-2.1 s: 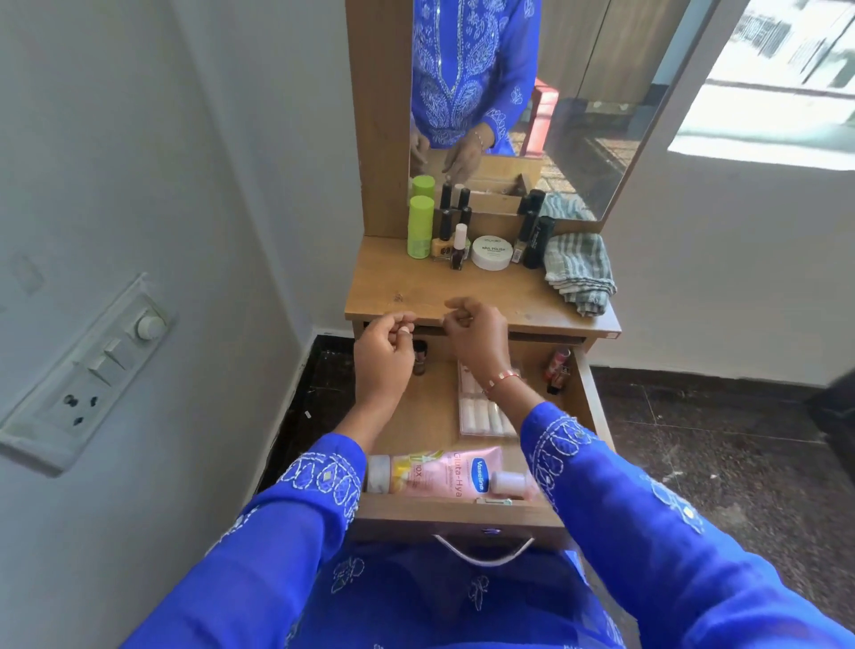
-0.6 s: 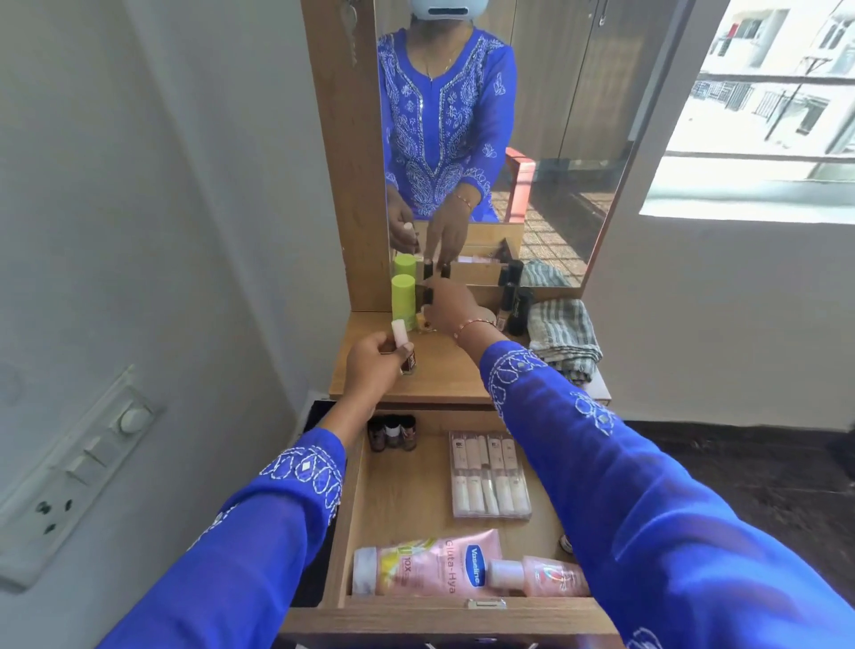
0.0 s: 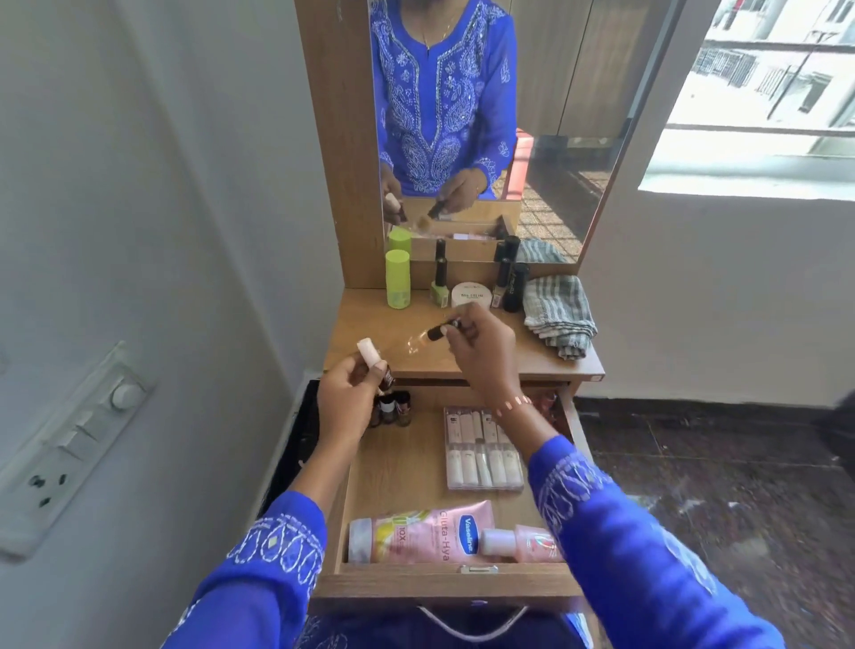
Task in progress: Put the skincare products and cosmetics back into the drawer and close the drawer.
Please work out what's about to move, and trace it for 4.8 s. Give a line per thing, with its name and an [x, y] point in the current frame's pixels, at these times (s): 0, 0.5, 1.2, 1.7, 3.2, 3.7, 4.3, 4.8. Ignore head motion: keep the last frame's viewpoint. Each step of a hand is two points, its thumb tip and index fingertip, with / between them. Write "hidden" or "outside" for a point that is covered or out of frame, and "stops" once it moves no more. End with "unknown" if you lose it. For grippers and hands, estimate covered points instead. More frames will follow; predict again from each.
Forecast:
dark nail polish with white cap: [375, 364] [335, 425] [332, 428] [363, 430] [366, 454] stops
orange nail polish with black cap: [433, 335] [389, 432] [367, 434] hidden hidden hidden [368, 428] [368, 428]
green nail polish with black cap: [441, 285] [441, 285] [441, 285] [441, 285] [441, 285] [441, 285] [438, 284] [425, 298]
left hand: [382, 361]/[376, 351] [343, 424]/[340, 414] [335, 431]/[336, 413] [366, 440]/[341, 397] [336, 435]/[343, 419] [350, 406]/[360, 388] [396, 293]/[404, 285] [426, 304]/[427, 289]
right hand: [450, 329]/[450, 324] [405, 420]/[397, 410] [377, 426]/[361, 411] [361, 420]/[355, 404] [377, 446]/[363, 435] [401, 382]/[397, 375] [451, 276]/[436, 253] [435, 295]/[426, 285]

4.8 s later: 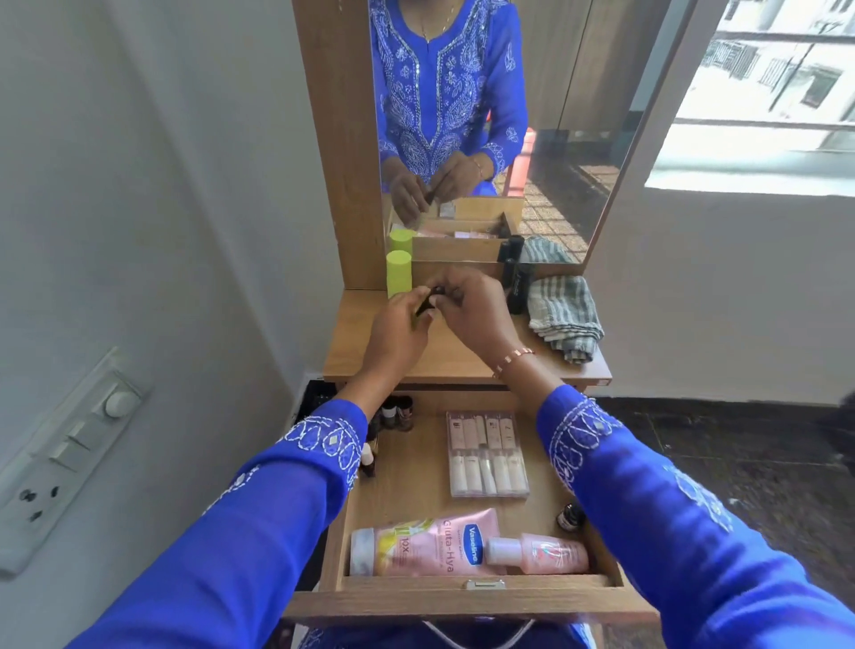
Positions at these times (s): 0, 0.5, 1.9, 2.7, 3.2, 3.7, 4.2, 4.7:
green nail polish with black cap: [427, 302] [422, 320] [347, 446] [350, 446] [376, 452] [418, 445] [398, 443] [392, 448]
pale nail polish with black cap: [508, 284] [501, 292] [400, 428] [384, 440] stops
left hand: [429, 308]/[430, 292] [427, 313]/[427, 304] [346, 430]/[350, 428] [354, 435]/[354, 431] [379, 448]/[383, 429] [350, 441]/[359, 421] [330, 444]/[340, 424] [335, 444]/[345, 425]
right hand: [439, 299]/[428, 288] [509, 261]/[502, 254] [421, 410]/[406, 405] [397, 426]/[376, 415] [380, 439]/[376, 425] [415, 422]/[422, 416] [401, 422]/[405, 417] [394, 421]/[405, 419]

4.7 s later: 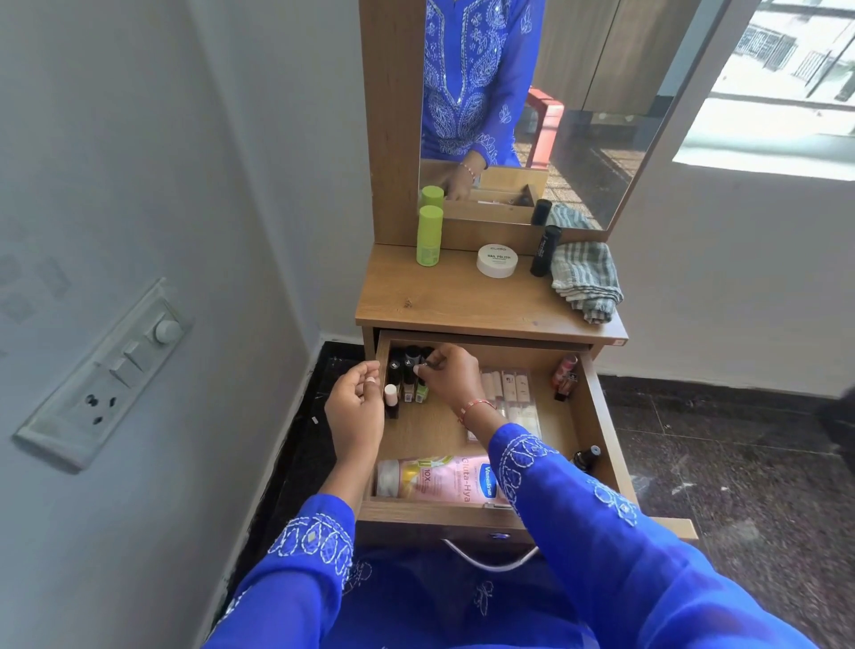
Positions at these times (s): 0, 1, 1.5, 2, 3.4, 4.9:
round white jar: [497, 260] [497, 260] [500, 256] [499, 289] [453, 414] [415, 436]
left hand: [366, 379]/[376, 363] [385, 371]/[399, 353] [448, 285]/[462, 273] [441, 304]/[455, 292] [384, 386]/[395, 382] [374, 390]/[385, 385]
right hand: [419, 366]/[429, 366] [452, 335]/[454, 339] [475, 295]/[491, 261] [481, 302]/[509, 283] [461, 402]/[462, 409] [436, 427]/[430, 428]

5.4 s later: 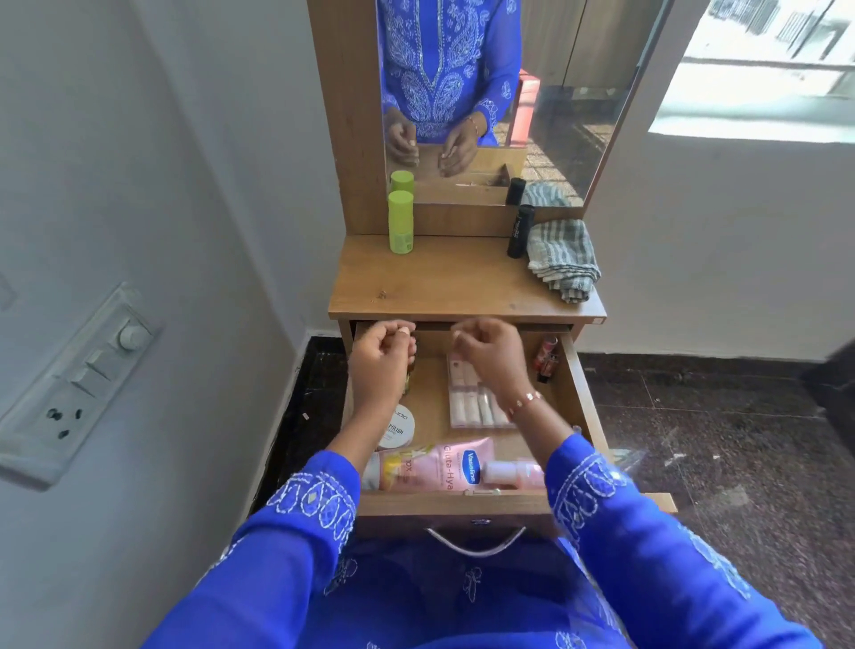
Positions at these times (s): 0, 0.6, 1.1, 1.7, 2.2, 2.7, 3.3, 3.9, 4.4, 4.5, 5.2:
black cosmetic tube: [520, 231] [519, 233] [490, 276] [440, 379] [440, 383] [456, 375] [531, 362] [531, 363] hidden hidden hidden
left hand: [401, 329]/[415, 328] [445, 252]/[461, 248] [443, 299]/[453, 305] [410, 371]/[419, 371] [409, 375]/[419, 360] [425, 379]/[428, 370] [423, 383]/[429, 373] [423, 384]/[430, 375] [408, 314]/[418, 309] [399, 286]/[411, 284] [376, 270]/[389, 263]
right hand: [456, 336]/[450, 335] [531, 240]/[518, 216] [498, 284]/[503, 266] [449, 382]/[453, 362] [448, 400]/[451, 375] [468, 381]/[482, 364] [536, 356]/[532, 340] [540, 354]/[537, 340] [462, 284]/[461, 270] [442, 260]/[444, 240] [394, 220]/[399, 188]

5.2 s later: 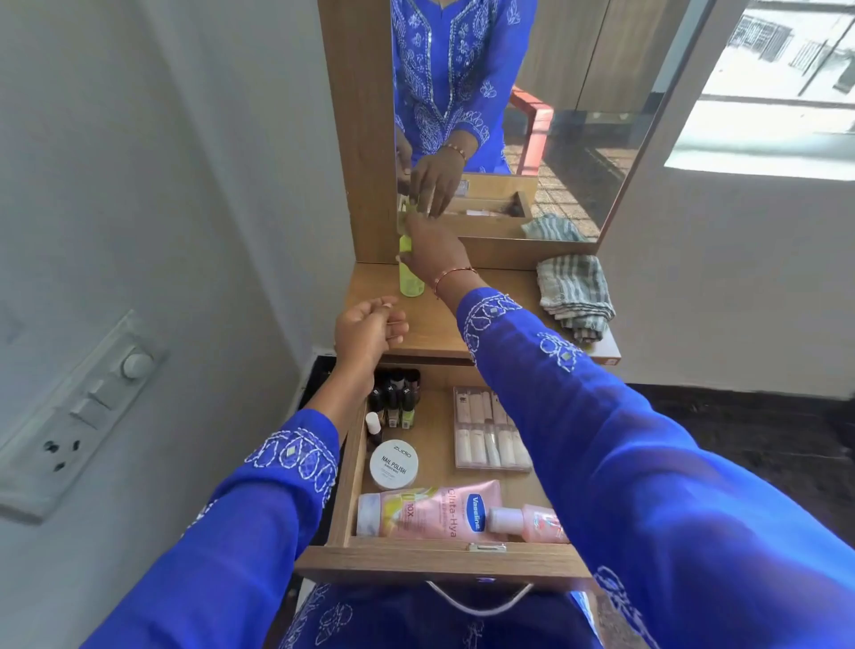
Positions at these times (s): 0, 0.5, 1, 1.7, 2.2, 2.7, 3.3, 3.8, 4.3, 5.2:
lime green bottle: [412, 266] [412, 317] [445, 410] [475, 449] [556, 475] [547, 492] [553, 500] [555, 465] stops
wooden drawer with metal handle: [469, 464] [469, 464] [469, 464] [469, 464] [469, 464] [469, 464] [469, 464] [469, 464] [472, 467] [474, 427]
left hand: [383, 306]/[397, 300] [370, 323]/[386, 335] [406, 389]/[429, 419] [428, 413]/[456, 450] [447, 443]/[465, 453] [445, 447]/[464, 454] [446, 448]/[465, 457] [448, 445]/[464, 451] [467, 495]/[471, 492] [449, 488]/[439, 505]
right hand: [404, 253]/[410, 221] [415, 305]/[424, 275] [450, 379]/[471, 390] [491, 406]/[506, 422] [546, 449]/[576, 433] [536, 471]/[548, 446] [538, 475]/[558, 462] [517, 477]/[519, 475] [508, 530]/[504, 540] [482, 515]/[489, 503]

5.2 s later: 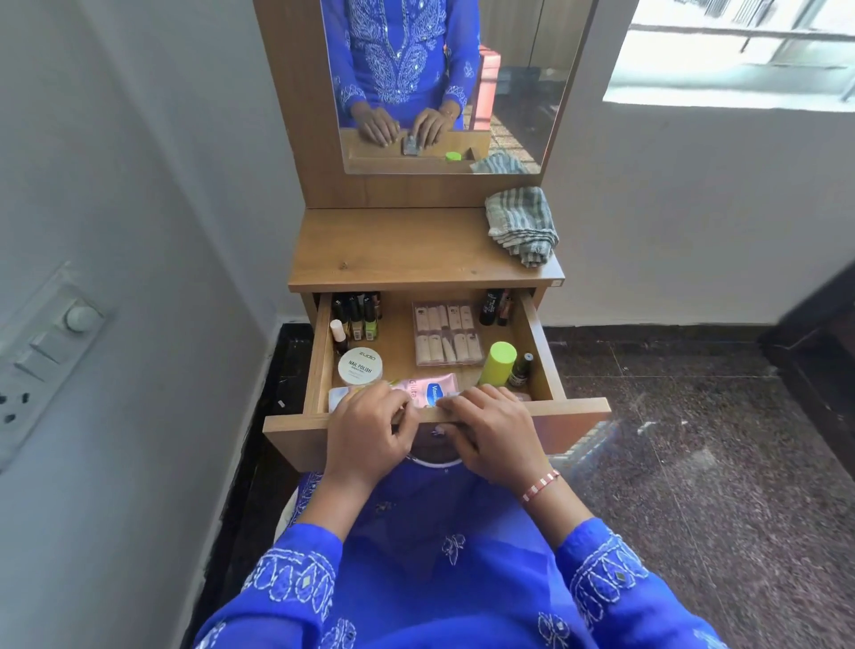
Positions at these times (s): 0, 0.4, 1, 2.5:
wooden drawer with metal handle: [430, 349] [429, 334] [430, 347] [425, 306]
left hand: [408, 400]/[401, 419] [411, 377]/[410, 383] [382, 420]/[385, 421] [392, 321]/[390, 308]
right hand: [440, 421]/[447, 412] [437, 404]/[444, 392] [502, 419]/[494, 429] [466, 323]/[478, 305]

